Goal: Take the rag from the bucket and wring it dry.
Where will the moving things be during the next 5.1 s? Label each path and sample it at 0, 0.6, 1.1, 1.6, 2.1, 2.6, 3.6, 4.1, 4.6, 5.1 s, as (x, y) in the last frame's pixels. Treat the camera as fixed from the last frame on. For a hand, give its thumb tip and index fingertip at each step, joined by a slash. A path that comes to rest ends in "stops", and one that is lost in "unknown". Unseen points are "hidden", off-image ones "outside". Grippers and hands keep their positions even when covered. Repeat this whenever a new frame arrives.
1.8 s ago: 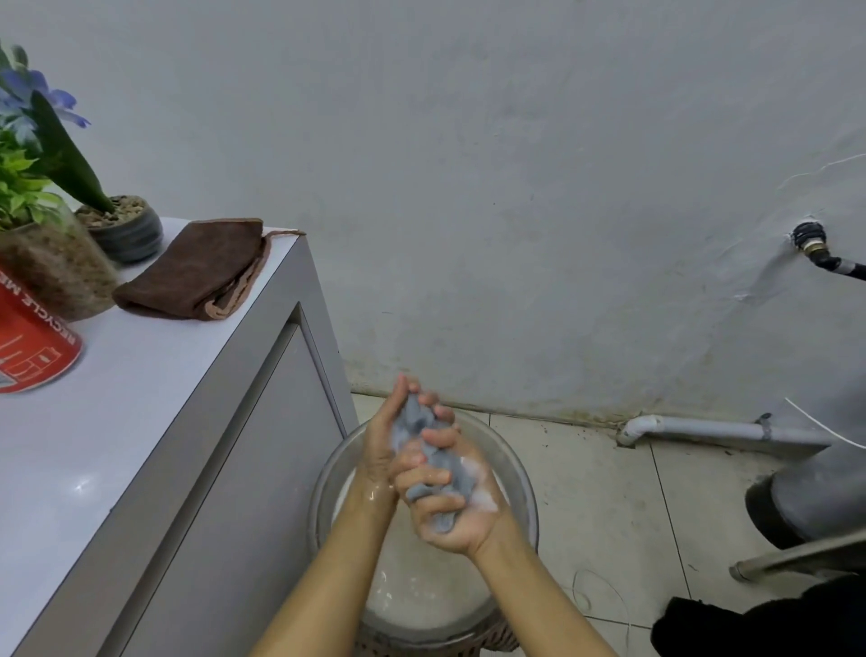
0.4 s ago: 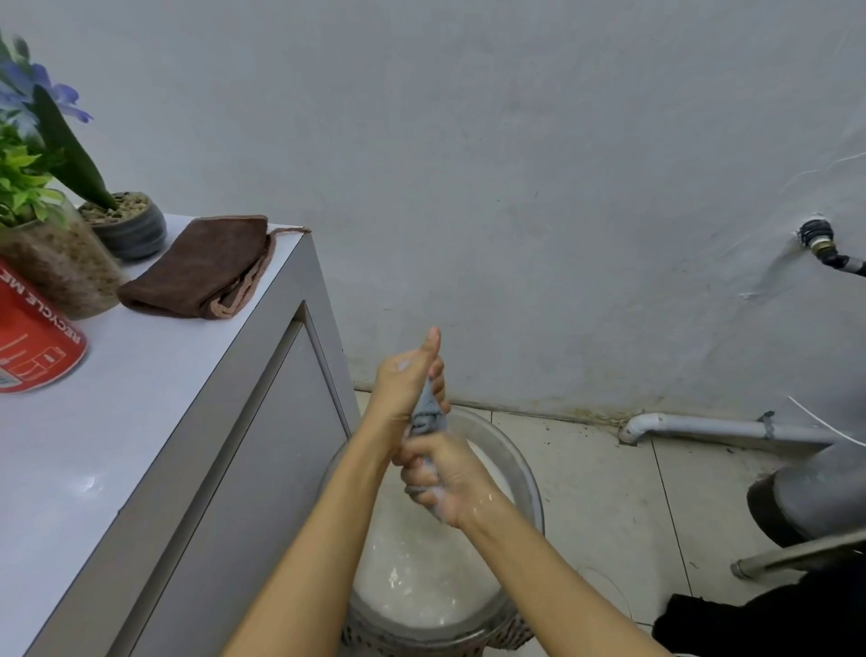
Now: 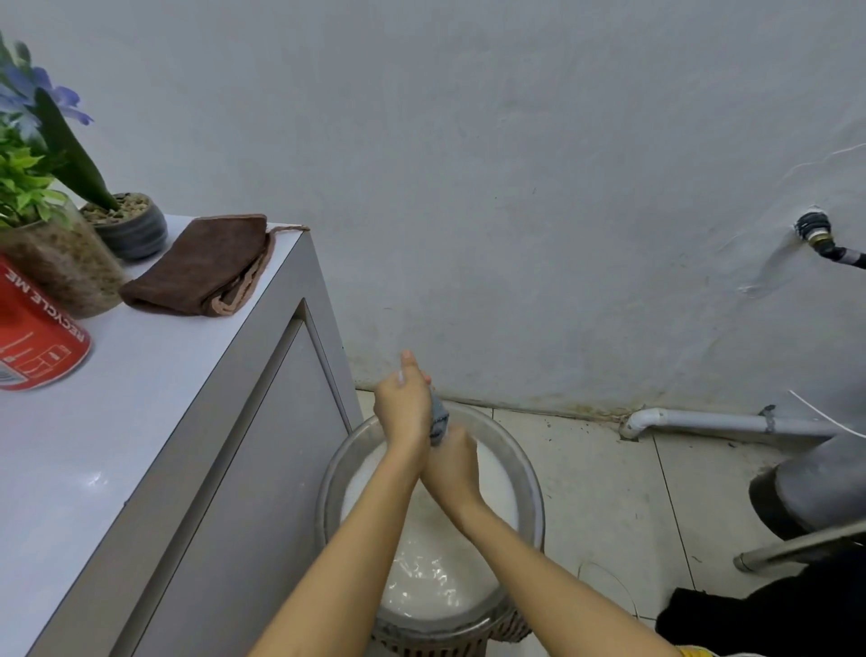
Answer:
gray rag: (437, 423) (421, 397) (441, 415) (410, 434) (426, 379) (443, 411) (463, 359) (511, 327) (419, 313) (520, 343)
left hand: (402, 350)/(427, 382) (407, 264)/(411, 329) (452, 330)/(441, 372) (397, 375)/(405, 395) (405, 336)/(392, 340) (463, 315)/(436, 341) (547, 238)/(546, 203) (372, 227)/(417, 208) (353, 128)/(360, 148) (386, 159)/(393, 154)

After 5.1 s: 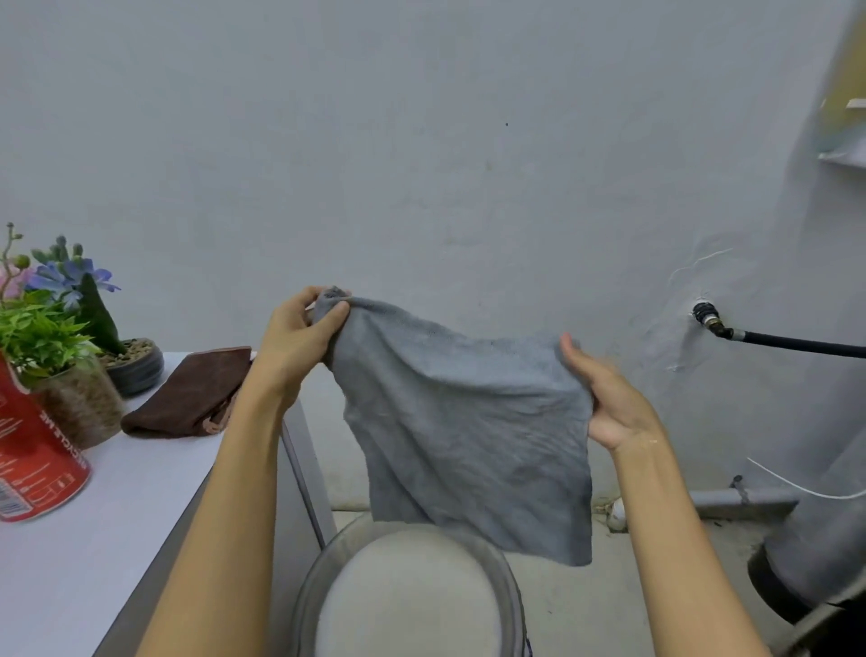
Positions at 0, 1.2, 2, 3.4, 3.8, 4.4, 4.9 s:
gray rag: (467, 431) (425, 448) (472, 425) (480, 443) (455, 417) (480, 509) (363, 480)
left hand: (349, 300)/(355, 295) (348, 378)/(350, 382) (370, 421)/(376, 389) (496, 396)/(482, 370) (414, 352)/(426, 356) (449, 442)/(461, 452) (377, 479)/(335, 415)
right hand: (555, 340)/(527, 347) (520, 419)/(526, 384) (569, 384)/(573, 349) (496, 373)/(478, 362) (500, 414)/(512, 401) (500, 421)/(508, 401) (376, 417)/(343, 419)

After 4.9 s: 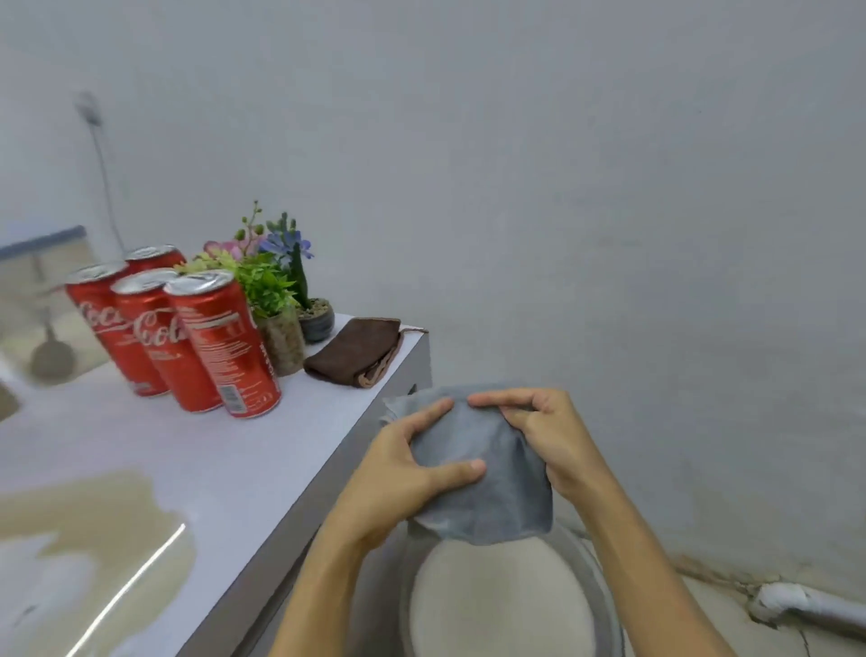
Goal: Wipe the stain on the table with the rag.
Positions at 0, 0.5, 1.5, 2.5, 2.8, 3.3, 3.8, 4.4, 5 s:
gray rag: (476, 463) (180, 553) outside outside (55, 523) outside outside outside outside
left hand: (492, 466)/(460, 397) (179, 537)/(93, 489) unknown
right hand: (496, 408)/(467, 402) (158, 456)/(142, 422) outside outside outside/(23, 464) outside outside outside outside

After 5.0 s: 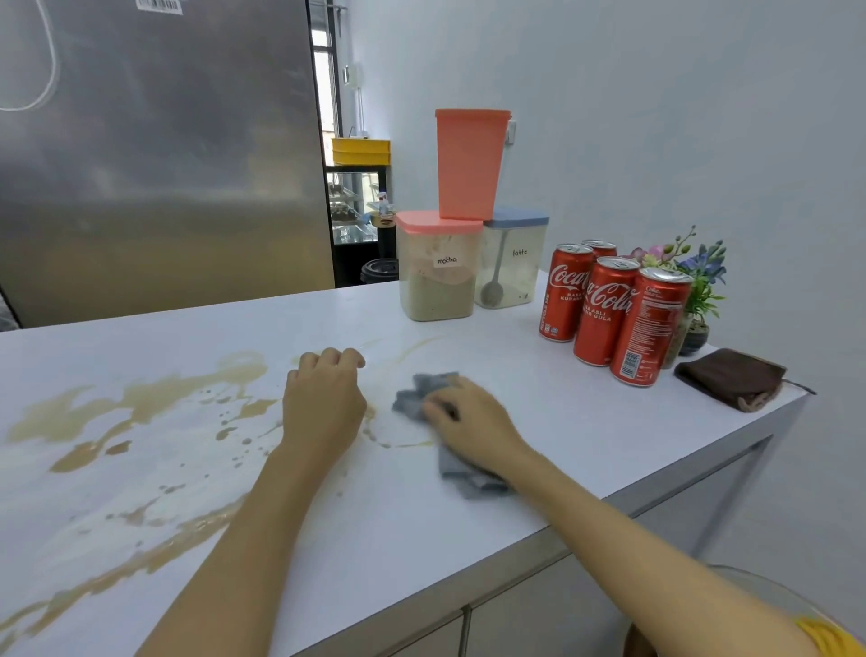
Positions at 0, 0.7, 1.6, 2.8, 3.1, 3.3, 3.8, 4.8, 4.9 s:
gray rag: (453, 433) (461, 451) (525, 389) (380, 335) (344, 326) (322, 375) (355, 377) (407, 419) (411, 418)
left hand: (328, 384)/(351, 354) (323, 381)/(345, 355) (289, 388)/(310, 356) (244, 399)/(261, 368) (222, 410)/(241, 382) (216, 415)/(234, 380) (242, 395)/(262, 367) (459, 399)/(410, 379) (446, 405)/(428, 370)
right hand: (429, 400)/(420, 403) (454, 387)/(443, 386) (523, 349)/(520, 350) (374, 322)/(384, 301) (331, 307)/(320, 301) (303, 347)/(281, 352) (341, 351)/(325, 345) (520, 340)/(521, 322) (519, 352)/(518, 336)

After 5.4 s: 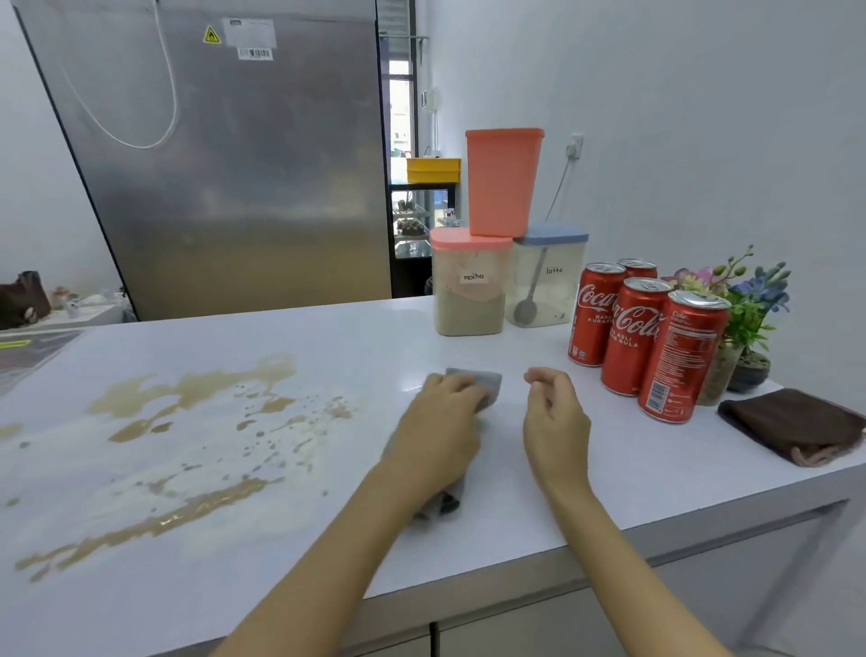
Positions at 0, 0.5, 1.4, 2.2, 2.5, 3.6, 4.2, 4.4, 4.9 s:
gray rag: (447, 440) (309, 424) (436, 474) (333, 444) (341, 471) (402, 407) (337, 417) (376, 477) (347, 454)
left hand: (454, 412)/(484, 391) (308, 396)/(339, 394) (487, 462)/(505, 431) (332, 434)/(366, 422) (321, 459)/(373, 444) (395, 402)/(429, 380) (331, 394)/(372, 383) (409, 472)/(439, 451) (350, 442)/(371, 389)
right hand: (543, 386)/(529, 370) (524, 390)/(507, 382) (515, 386)/(499, 380) (503, 395)/(490, 388) (499, 396)/(486, 389) (523, 401)/(508, 391) (514, 406)/(497, 397) (464, 409)/(449, 404) (392, 441)/(389, 398)

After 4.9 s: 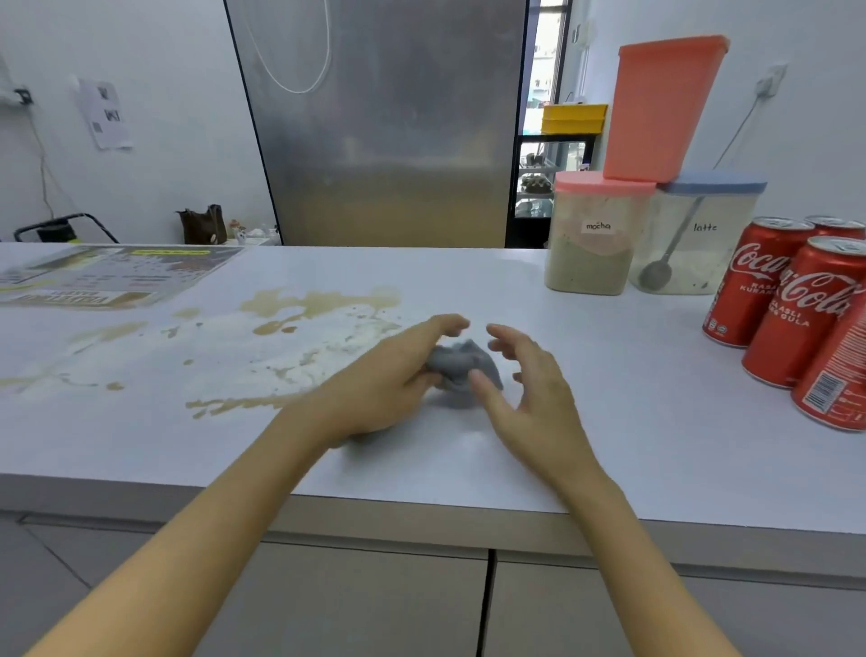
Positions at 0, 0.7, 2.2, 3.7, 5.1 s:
gray rag: (433, 377) (376, 318) (465, 367) (422, 346) (463, 351)
left hand: (438, 366)/(464, 320) (351, 324)/(364, 322) (504, 349)/(529, 355) (444, 325)/(479, 320) (514, 343)/(538, 352)
right hand: (477, 372)/(481, 330) (397, 328)/(382, 327) (540, 346)/(536, 310) (538, 342)/(531, 308) (559, 327)/(551, 300)

